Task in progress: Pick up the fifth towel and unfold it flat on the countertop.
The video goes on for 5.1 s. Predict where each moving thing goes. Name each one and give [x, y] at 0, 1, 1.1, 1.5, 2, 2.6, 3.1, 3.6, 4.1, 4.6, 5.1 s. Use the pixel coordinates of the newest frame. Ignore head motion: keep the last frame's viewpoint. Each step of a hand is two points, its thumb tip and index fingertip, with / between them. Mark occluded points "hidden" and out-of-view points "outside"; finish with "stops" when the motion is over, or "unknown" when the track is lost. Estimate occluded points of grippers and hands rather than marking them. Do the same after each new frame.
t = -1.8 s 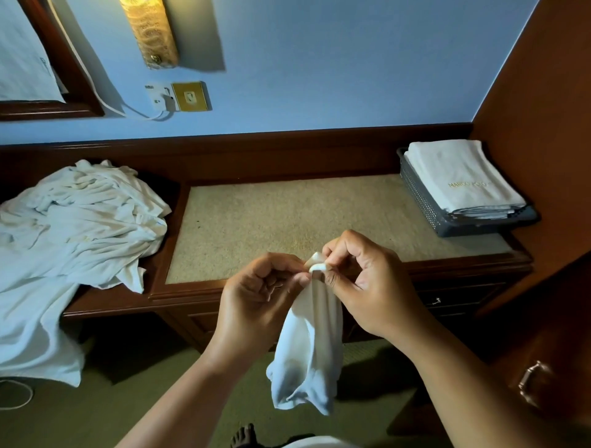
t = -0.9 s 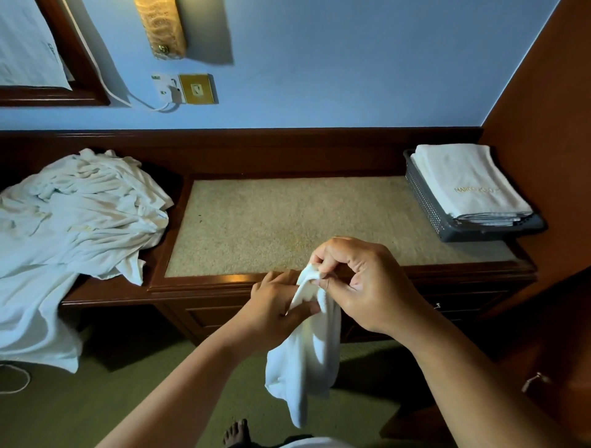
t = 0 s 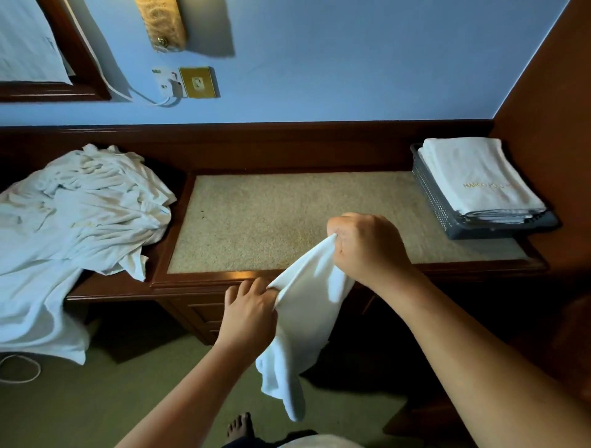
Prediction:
white towel: [300, 319] [303, 321] [309, 323] [311, 330] [305, 310] [318, 327] [292, 336] [252, 292] [242, 294] [243, 314] [265, 288]
left hand: [271, 318]/[274, 310] [302, 285]/[290, 292] [309, 283]/[299, 292] [302, 228]/[319, 255] [302, 222]/[322, 246] [304, 240]/[303, 236] [333, 244]/[321, 251] [271, 212]/[262, 219] [247, 219]/[240, 226] [285, 225]/[278, 231] [232, 211]/[218, 210]
right hand: [351, 246]/[344, 248] [310, 251]/[303, 258] [314, 242]/[303, 248] [313, 297]/[333, 289] [335, 262]/[329, 261] [326, 241]/[331, 225] [326, 277]/[334, 277] [313, 301]/[325, 293] [348, 330]/[361, 304] [274, 282]/[279, 273] [365, 312]/[382, 307]

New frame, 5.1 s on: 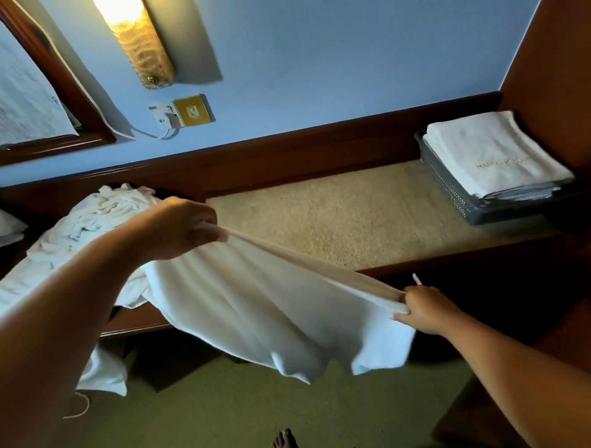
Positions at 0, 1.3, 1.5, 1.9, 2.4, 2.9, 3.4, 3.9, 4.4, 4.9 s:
white towel: [277, 305] [289, 200] [291, 201] [295, 214] [296, 230] [303, 224] [312, 229] [293, 224] [288, 224] [305, 225]
left hand: [230, 234]/[216, 236] [213, 169]/[215, 173] [218, 177]/[220, 178] [240, 192]/[229, 186] [330, 232]/[333, 226] [369, 249]/[370, 243] [253, 296]/[246, 287] [189, 318]/[193, 309] [201, 302]/[204, 297] [238, 273]/[242, 268]
right hand: [388, 316]/[405, 309] [354, 143]/[359, 147] [357, 156]/[358, 157] [356, 173]/[367, 171] [389, 237]/[395, 236] [423, 263]/[421, 253] [347, 255]/[347, 248] [253, 302]/[244, 296] [257, 282]/[250, 280] [304, 249]/[300, 247]

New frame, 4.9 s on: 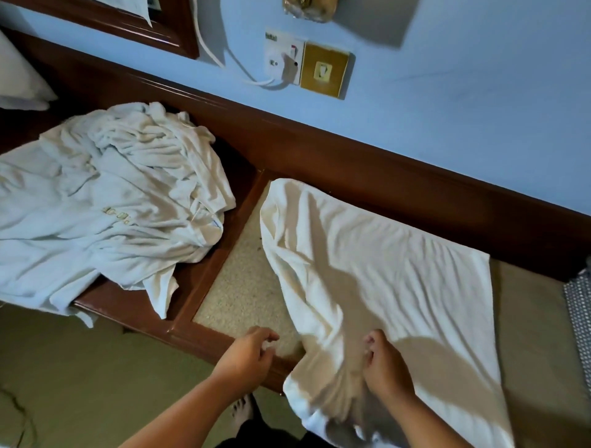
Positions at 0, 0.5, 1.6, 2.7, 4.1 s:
white towel: [388, 319] [392, 316] [390, 307] [360, 318] [298, 282]
left hand: [273, 345]/[280, 336] [280, 369]/[288, 354] [310, 362]/[330, 319] [162, 410]/[170, 388] [203, 321]/[191, 312]
right hand: [370, 353]/[366, 346] [330, 332]/[319, 320] [367, 335]/[362, 328] [278, 346]/[267, 321] [215, 300]/[200, 290]

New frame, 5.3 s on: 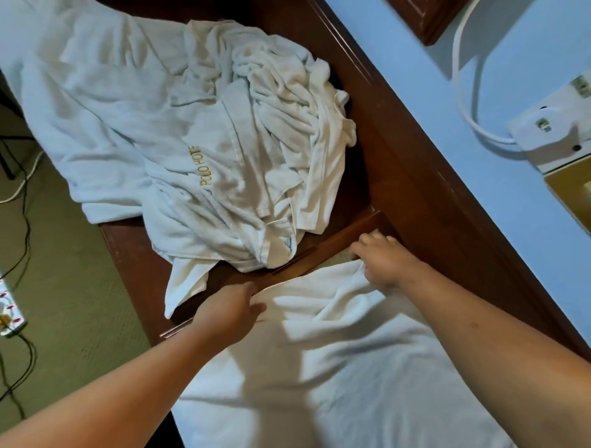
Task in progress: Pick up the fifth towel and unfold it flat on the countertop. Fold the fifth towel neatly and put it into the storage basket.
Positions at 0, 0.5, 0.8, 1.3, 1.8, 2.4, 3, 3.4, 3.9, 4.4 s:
white towel: [346, 388] [336, 375] [337, 363] [322, 371] [355, 422] outside outside outside outside outside
left hand: [267, 300]/[260, 291] [241, 307]/[248, 290] [263, 331]/[253, 327] [231, 324]/[223, 310] [189, 332]/[187, 325] [182, 333]/[171, 339] [212, 361]/[223, 334] outside outside outside
right hand: [370, 263]/[352, 254] [378, 238]/[379, 234] [396, 218]/[396, 220] [352, 253]/[373, 224] [234, 370]/[243, 323] [226, 383]/[228, 328] outside/[299, 429] outside outside outside

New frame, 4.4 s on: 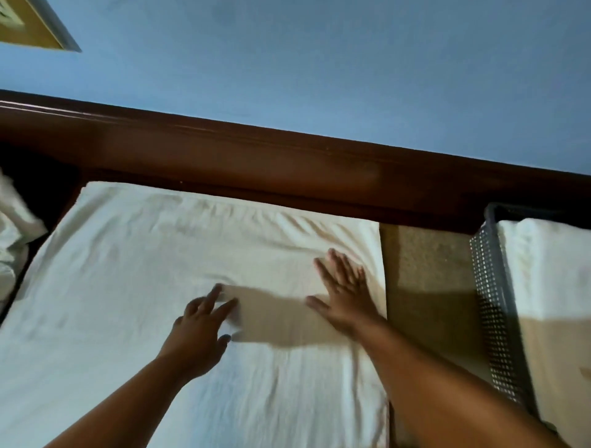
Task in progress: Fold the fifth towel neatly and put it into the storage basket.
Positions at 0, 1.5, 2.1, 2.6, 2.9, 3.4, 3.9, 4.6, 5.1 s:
white towel: [203, 319] [203, 329] [195, 341] [194, 340] [136, 326] [94, 330] [85, 329] [112, 326] [118, 323]
left hand: [231, 334]/[234, 294] [274, 440]/[299, 397] outside/[252, 408] outside/[38, 422] [10, 431]/outside [7, 382]/[13, 357] [22, 360]/[1, 331] [26, 354]/outside [21, 354]/outside
right hand: [308, 298]/[318, 259] [357, 442]/outside outside/[345, 425] [181, 405]/[173, 375] [65, 396]/[59, 365] [32, 304]/[19, 274] [33, 289]/[42, 237] [44, 272]/[46, 233] [48, 270]/[50, 234]

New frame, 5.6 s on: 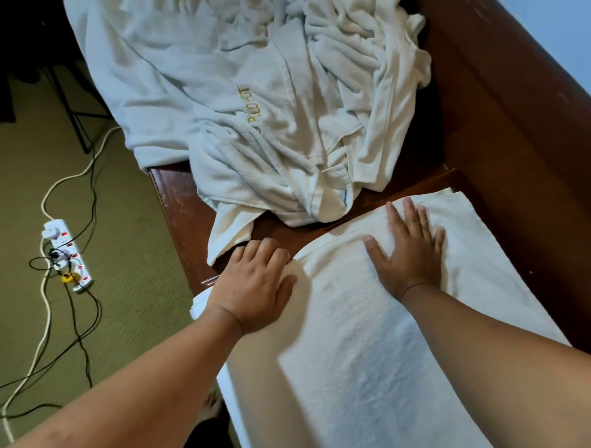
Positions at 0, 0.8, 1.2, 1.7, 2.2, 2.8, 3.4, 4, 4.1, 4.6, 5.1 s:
white towel: [374, 365] [380, 420] outside outside outside outside outside outside outside outside outside
left hand: [291, 277]/[281, 262] [242, 319]/[236, 304] [213, 380]/[214, 377] outside outside/[228, 408] outside outside outside/[318, 427] outside/[336, 425] [388, 409]/[409, 364] [505, 354]/[520, 299]
right hand: [370, 235]/[392, 205] [286, 302]/[267, 291] [390, 280]/[369, 270] [538, 376]/[520, 329] outside outside outside outside outside outside/[434, 431] [534, 374]/[582, 384]

